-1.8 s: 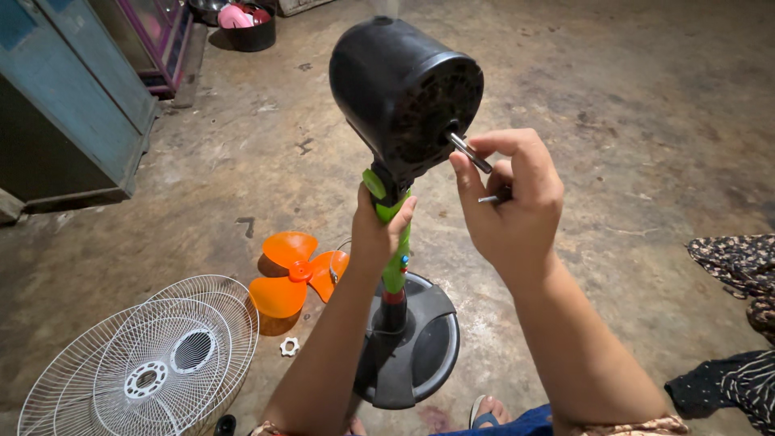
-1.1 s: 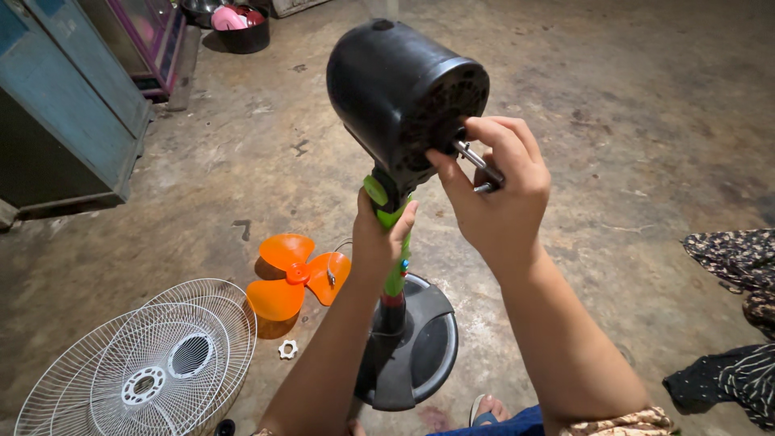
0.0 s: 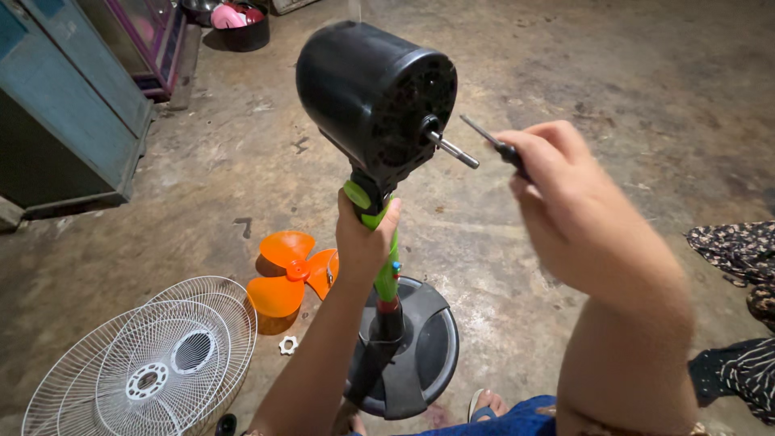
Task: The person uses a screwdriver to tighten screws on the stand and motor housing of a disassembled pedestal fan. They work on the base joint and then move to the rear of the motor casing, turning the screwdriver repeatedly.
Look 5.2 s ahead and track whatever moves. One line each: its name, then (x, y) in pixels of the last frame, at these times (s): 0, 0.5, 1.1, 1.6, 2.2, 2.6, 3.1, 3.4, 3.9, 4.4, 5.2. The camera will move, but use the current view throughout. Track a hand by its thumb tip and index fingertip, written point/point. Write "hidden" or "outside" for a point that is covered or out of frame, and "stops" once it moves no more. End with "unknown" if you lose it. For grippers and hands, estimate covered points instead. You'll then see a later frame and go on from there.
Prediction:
black-handled screwdriver: (504, 149) (566, 135) (480, 173) (453, 168) (454, 167) (453, 170) (457, 162) (449, 171) (431, 174) (447, 176) (441, 186)
left hand: (395, 205)/(368, 185) (354, 216)/(339, 195) (350, 157)/(435, 142) (344, 154)/(418, 145) (343, 153)/(415, 136) (346, 153)/(412, 135) (345, 153)/(414, 135) (341, 155)/(410, 135) (342, 158)/(405, 131) (344, 157)/(410, 136) (410, 179)/(428, 168)
right hand: (515, 186)/(492, 143) (575, 150)/(595, 128) (497, 187)/(521, 171) (464, 187)/(486, 162) (463, 188)/(487, 162) (462, 190)/(487, 164) (476, 177)/(501, 160) (458, 185)/(485, 166) (438, 198)/(451, 180) (460, 211)/(447, 199) (445, 228)/(466, 194)

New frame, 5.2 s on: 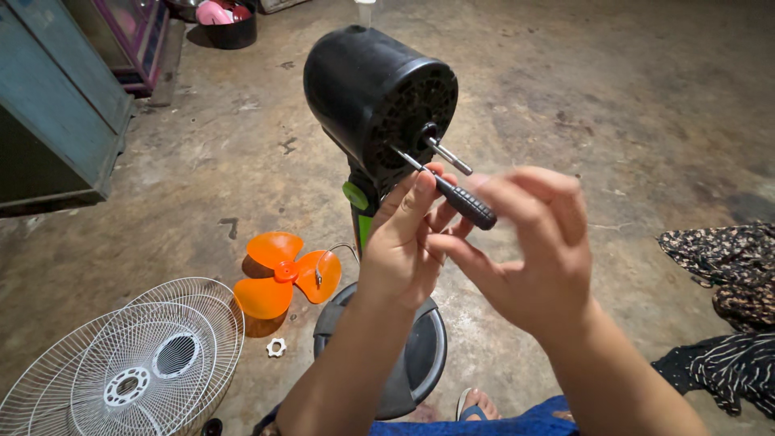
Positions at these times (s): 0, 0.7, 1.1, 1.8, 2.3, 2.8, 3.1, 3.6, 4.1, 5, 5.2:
left hand: (414, 181)/(432, 171) (412, 185)/(433, 166) (412, 183)/(431, 161) (416, 178)/(429, 160) (416, 182)/(426, 162) (409, 175)/(421, 163) (398, 174)/(416, 163) (399, 176)/(416, 160) (402, 178)/(419, 159) (414, 174)/(433, 155) (410, 172)/(430, 156)
right hand: (450, 230)/(473, 197) (471, 205)/(482, 191) (466, 207)/(487, 187) (468, 220)/(489, 195) (458, 226)/(501, 187) (464, 220)/(494, 189) (468, 219)/(471, 215) (468, 222)/(479, 227) (462, 217)/(487, 204) (469, 224)/(506, 191) (473, 218)/(498, 205)

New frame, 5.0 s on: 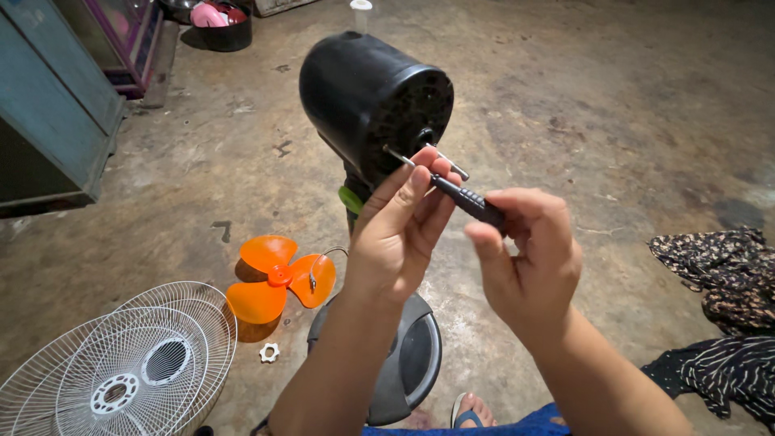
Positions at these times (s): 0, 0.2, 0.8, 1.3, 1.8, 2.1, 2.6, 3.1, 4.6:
black-handled screwdriver: (449, 189) (446, 189) (448, 196) (448, 196) (542, 190) hidden hidden hidden (460, 191)
pedestal fan with black motor housing and green stand: (375, 109) (375, 109) (375, 109) (375, 109) (375, 109) (395, 99) (398, 105) (387, 108) (392, 109)
left hand: (409, 178)/(427, 160) (404, 176)/(425, 160) (406, 175)/(427, 155) (393, 173)/(420, 157) (356, 167)/(441, 160) (365, 169)/(435, 165) (362, 175)/(441, 174) (360, 174)/(374, 205) (411, 176)/(434, 163)
right hand: (463, 228)/(499, 195) (467, 222)/(492, 209) (460, 226)/(482, 204) (463, 223)/(478, 211) (512, 179)/(520, 165) (413, 155)/(419, 145) (422, 151)/(427, 152) (414, 153)/(419, 150) (467, 220)/(493, 205)

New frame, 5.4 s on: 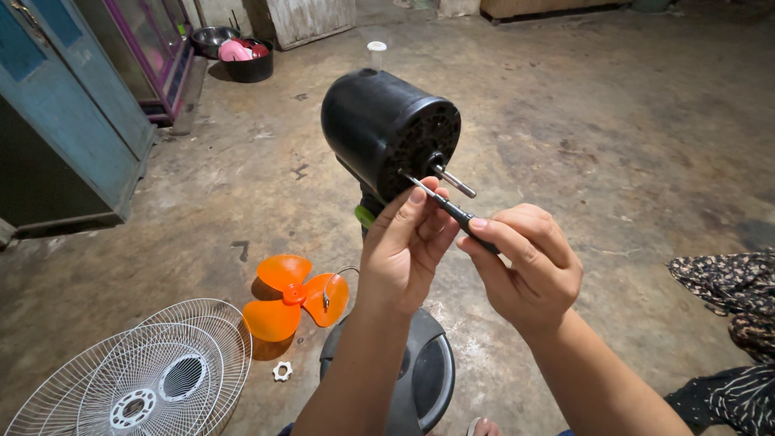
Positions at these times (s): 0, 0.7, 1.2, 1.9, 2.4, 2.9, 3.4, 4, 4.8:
black-handled screwdriver: (453, 212) (452, 211) (451, 215) (451, 212) (456, 216) (577, 211) hidden hidden (473, 177)
pedestal fan with black motor housing and green stand: (389, 137) (389, 137) (389, 137) (389, 137) (389, 137) (389, 137) (389, 137) (389, 137) (407, 145)
left hand: (408, 197)/(428, 185) (404, 195)/(423, 180) (407, 195)/(426, 178) (408, 196)/(426, 180) (408, 196)/(429, 177) (402, 203)/(422, 205) (392, 228)/(406, 241) (404, 217)/(446, 198) (405, 196)/(448, 187)
right hand: (458, 237)/(480, 223) (467, 250)/(498, 219) (468, 247)/(491, 218) (476, 245)/(485, 228) (477, 240)/(487, 229) (584, 215)/(584, 203) (430, 180)/(435, 180) (435, 190)/(437, 177) (446, 184)/(449, 169)

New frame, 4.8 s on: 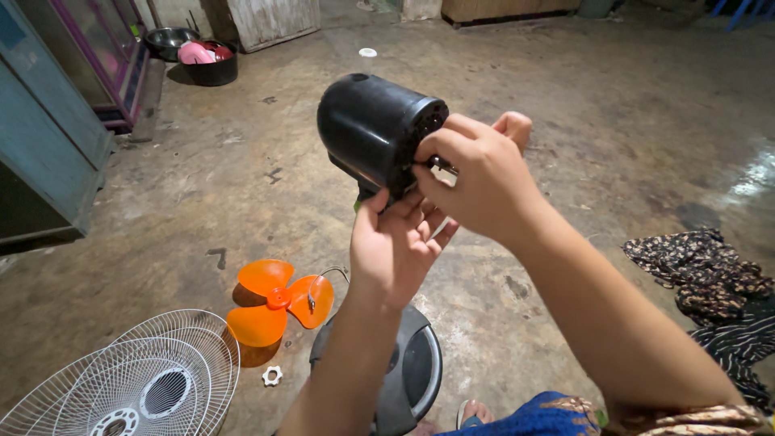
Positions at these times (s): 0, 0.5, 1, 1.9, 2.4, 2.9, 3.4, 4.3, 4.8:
black-handled screwdriver: (446, 166) (524, 193) (446, 195) (442, 198) (442, 199) (437, 199) (439, 201) (455, 164) (451, 164)
left hand: (381, 189)/(422, 178) (376, 181)/(420, 161) (401, 188)/(415, 177) (400, 184)/(413, 173) (399, 184)/(413, 172) (395, 182)/(411, 174) (400, 183)/(414, 169) (367, 193)/(406, 176) (356, 207)/(401, 169)
right hand: (420, 175)/(422, 160) (488, 205)/(505, 164) (453, 207)/(475, 189) (444, 216)/(468, 197) (445, 216)/(466, 197) (450, 223)/(478, 201) (452, 230)/(482, 210) (470, 165)/(475, 155) (445, 163)/(457, 152)

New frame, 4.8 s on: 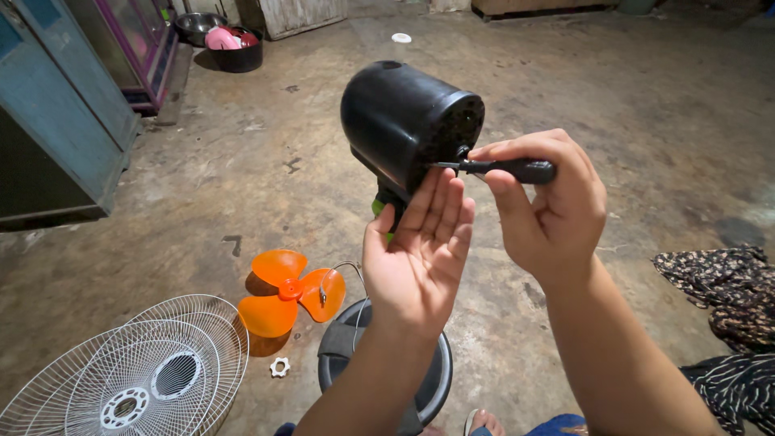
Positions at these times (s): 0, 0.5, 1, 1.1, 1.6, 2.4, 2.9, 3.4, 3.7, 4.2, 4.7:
black-handled screwdriver: (494, 168) (482, 183) (473, 196) (470, 199) (486, 185) (496, 175) (496, 154) (503, 169) (530, 188) (503, 209) (452, 203)
pedestal fan with black motor housing and green stand: (409, 130) (408, 130) (411, 132) (413, 132) (409, 134) (412, 133) (413, 124) (419, 125) (426, 133) (431, 130) (415, 118)
left hand: (386, 205)/(436, 170) (387, 208)/(436, 174) (387, 210)/(436, 175) (387, 208)/(436, 175) (387, 209)/(438, 173) (420, 224)/(432, 217) (427, 173)/(405, 135) (435, 178)/(432, 164) (434, 186)/(432, 167) (424, 185)/(421, 166) (414, 182)/(409, 169)
right hand: (487, 166)/(501, 156) (470, 183)/(487, 164) (456, 201)/(471, 177) (456, 205)/(468, 182) (475, 186)/(493, 167) (503, 180)/(512, 165) (526, 152)/(518, 137) (521, 175)/(517, 158) (551, 195)/(551, 179) (485, 215)/(483, 192) (429, 181)/(447, 157)

